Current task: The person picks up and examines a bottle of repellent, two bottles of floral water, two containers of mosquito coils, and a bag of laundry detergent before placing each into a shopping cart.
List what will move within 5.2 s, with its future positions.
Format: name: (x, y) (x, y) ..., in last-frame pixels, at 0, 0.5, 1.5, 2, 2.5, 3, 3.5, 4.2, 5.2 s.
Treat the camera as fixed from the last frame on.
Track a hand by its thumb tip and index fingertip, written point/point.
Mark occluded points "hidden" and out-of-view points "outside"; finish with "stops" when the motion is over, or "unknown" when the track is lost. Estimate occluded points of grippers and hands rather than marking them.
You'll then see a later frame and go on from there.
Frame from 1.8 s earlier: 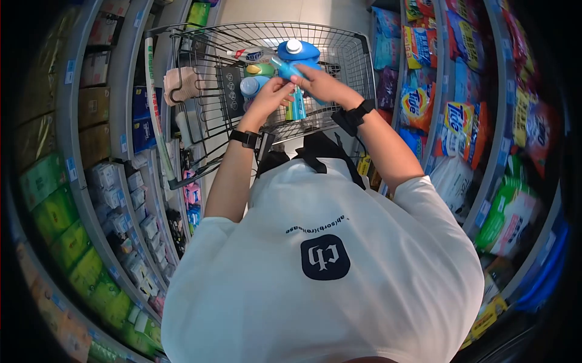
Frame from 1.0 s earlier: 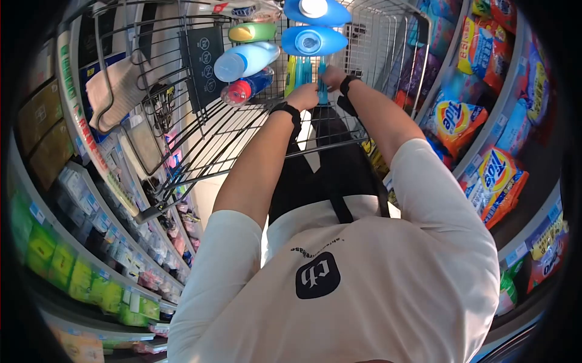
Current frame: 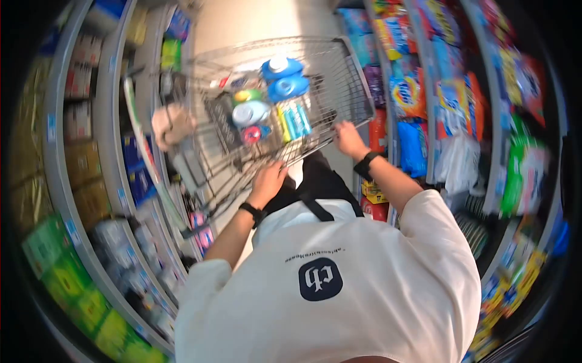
wire shopping cart: (264, 118) (284, 114) (355, 126) (322, 144) stops
green floral water spray bottle: hidden hidden (442, 244) (442, 244) (442, 243) (432, 244) (450, 269) (426, 276) (426, 278)
green floral water spray bottle: hidden hidden (440, 255) (440, 255) (439, 255) (430, 256) (445, 289) (419, 302) (419, 305)
left hand: (289, 169)/(284, 164) (291, 163)/(285, 162) (346, 165)/(351, 163) (429, 254)/(436, 249) (443, 271)/(449, 266) (437, 274)/(443, 270) (453, 311)/(457, 303) (441, 318)/(440, 320) (439, 322)/(433, 324)
right hand: (335, 135)/(334, 128) (376, 224)/(378, 223) (360, 269)/(357, 269) (428, 283)/(432, 283) (441, 274)/(445, 276) (435, 277)/(440, 277) (449, 321)/(453, 312) (427, 339)/(437, 326) (425, 340)/(426, 332)

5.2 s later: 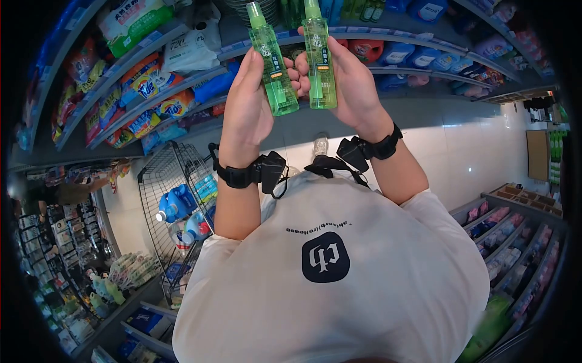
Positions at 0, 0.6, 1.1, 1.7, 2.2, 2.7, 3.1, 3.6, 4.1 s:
green floral water spray bottle: (274, 65) (268, 69) (274, 65) (272, 70) (271, 71) (262, 65) (274, 55) (253, 52) (210, 98)
green floral water spray bottle: (318, 56) (321, 63) (317, 60) (316, 64) (314, 64) (311, 63) (313, 43) (267, 55) (225, 70)
left hand: (254, 54)/(278, 52) (269, 52)/(268, 46) (248, 48)/(280, 56) (249, 54)/(282, 37) (249, 56)/(280, 38) (283, 59)/(278, 51) (268, 35)/(289, 37) (236, 32)/(255, 29) (187, 92)/(204, 80)
right hand: (336, 38)/(303, 53) (312, 48)/(297, 43) (326, 40)/(300, 37) (330, 42)/(294, 31) (329, 44)/(294, 33) (327, 45)/(299, 37) (313, 33)/(302, 22) unknown

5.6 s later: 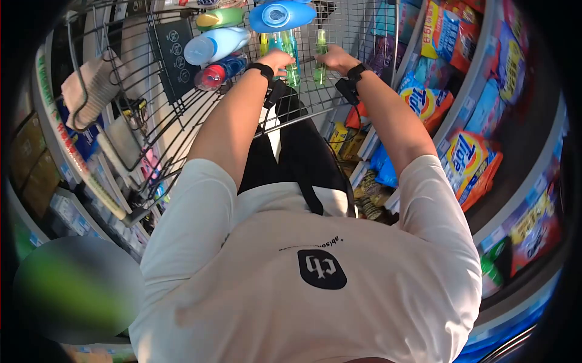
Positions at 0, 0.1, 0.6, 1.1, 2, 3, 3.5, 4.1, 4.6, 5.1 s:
wire shopping cart: (232, 77) (232, 77) (232, 77) (232, 77) (240, 55) (297, 10) (306, 7) stops
green floral water spray bottle: (291, 62) (296, 60) (303, 55) (302, 55) (302, 55) (302, 55) (302, 55) hidden hidden hidden
left hand: (297, 62)/(293, 59) (302, 60)/(295, 58) (300, 53)/(297, 45) (292, 47)/(289, 54) (235, 149)/(221, 148) (256, 69)/(247, 57) (274, 69)/(277, 57) (376, 249)/(394, 241) (399, 292)/(403, 283) (399, 295)/(403, 289)
right hand: (312, 57)/(316, 55) (313, 54)/(319, 51) (306, 53)/(317, 43) (315, 46)/(318, 40) (320, 139)/(337, 123) (278, 216)/(271, 214) (272, 223)/(266, 221) (336, 284)/(337, 281) (389, 303)/(391, 298) (389, 302)/(392, 297)

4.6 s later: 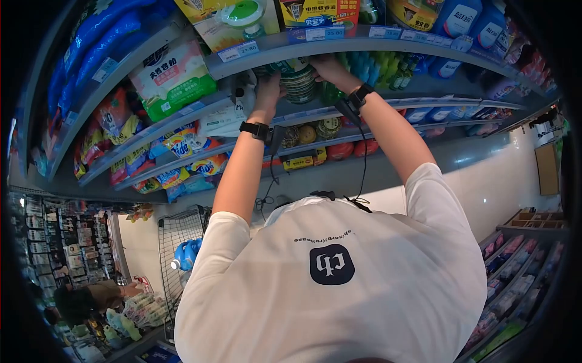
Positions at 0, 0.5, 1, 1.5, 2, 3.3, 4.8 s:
round green mosquito coil container: (293, 65) (292, 67) (302, 94) (319, 132) (304, 165) (338, 181) (303, 191)
round green mosquito coil container: (296, 76) (295, 79) hidden hidden hidden (275, 191) (312, 210)
left hand: (278, 72)/(276, 71) (278, 72)/(277, 68) (274, 89)/(279, 85) (288, 121)/(292, 119) (282, 165)/(280, 149) (232, 194)/(249, 182) (279, 193)/(297, 190)
right hand: (308, 58)/(309, 55) (304, 62)/(305, 57) (321, 89)/(319, 81) (333, 131)/(326, 125) (320, 161)/(318, 146) (358, 181)/(352, 173) (328, 214)/(320, 199)

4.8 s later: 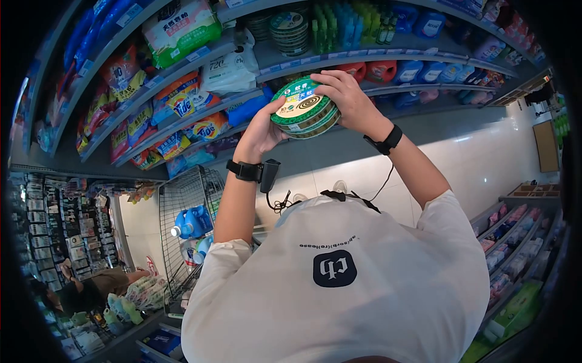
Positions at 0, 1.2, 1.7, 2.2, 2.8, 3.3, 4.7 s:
round green mosquito coil container: (301, 99) hidden hidden hidden (304, 105) (214, 165) (177, 199)
round green mosquito coil container: (311, 124) (308, 100) (303, 97) (305, 96) (312, 136) hidden hidden
left hand: (278, 95)/(295, 99) (277, 89)/(287, 87) (282, 95)/(273, 77) (282, 91)/(276, 76) (285, 142)/(290, 116) (203, 171)/(195, 160) (193, 201)/(197, 197)
right hand: (326, 115)/(315, 88) (318, 94)/(315, 87) (322, 81)/(319, 68) (326, 81)/(318, 67) (320, 98)/(309, 89) (227, 143)/(223, 131) (186, 193)/(194, 189)

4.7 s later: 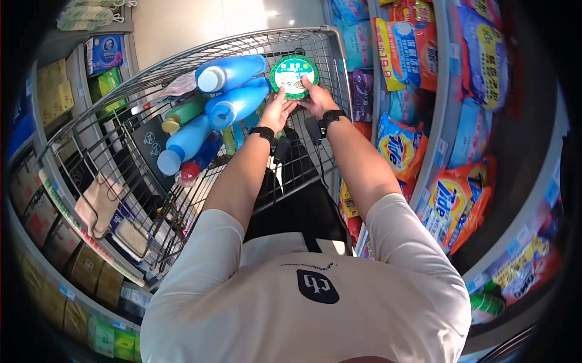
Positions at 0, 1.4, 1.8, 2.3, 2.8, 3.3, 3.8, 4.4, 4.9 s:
wire shopping cart: (218, 141) (214, 178) (250, 191) (246, 190) (240, 140) (251, 90) outside stops
round green mosquito coil container: (295, 77) (340, 151) stops
white and green laundry detergent bag: (485, 302) (485, 302) (485, 302) (485, 302) (485, 302) (485, 302) (465, 306) (464, 310) (452, 308)
left hand: (283, 87)/(289, 89) (235, 229)/(231, 221) (239, 229)/(231, 225) (240, 211)/(229, 205) (230, 179)/(217, 172) (213, 142)/(207, 132) (438, 291)/(447, 283) (469, 324)/(480, 316) (447, 324)/(465, 313)
right hand: (302, 76)/(306, 80) (316, 223)/(318, 212) (315, 259)/(313, 257) (311, 266)/(308, 265) (323, 259)/(320, 255) (392, 308)/(394, 306) (441, 319)/(442, 317) (441, 330)/(443, 328) (433, 335)/(436, 317)

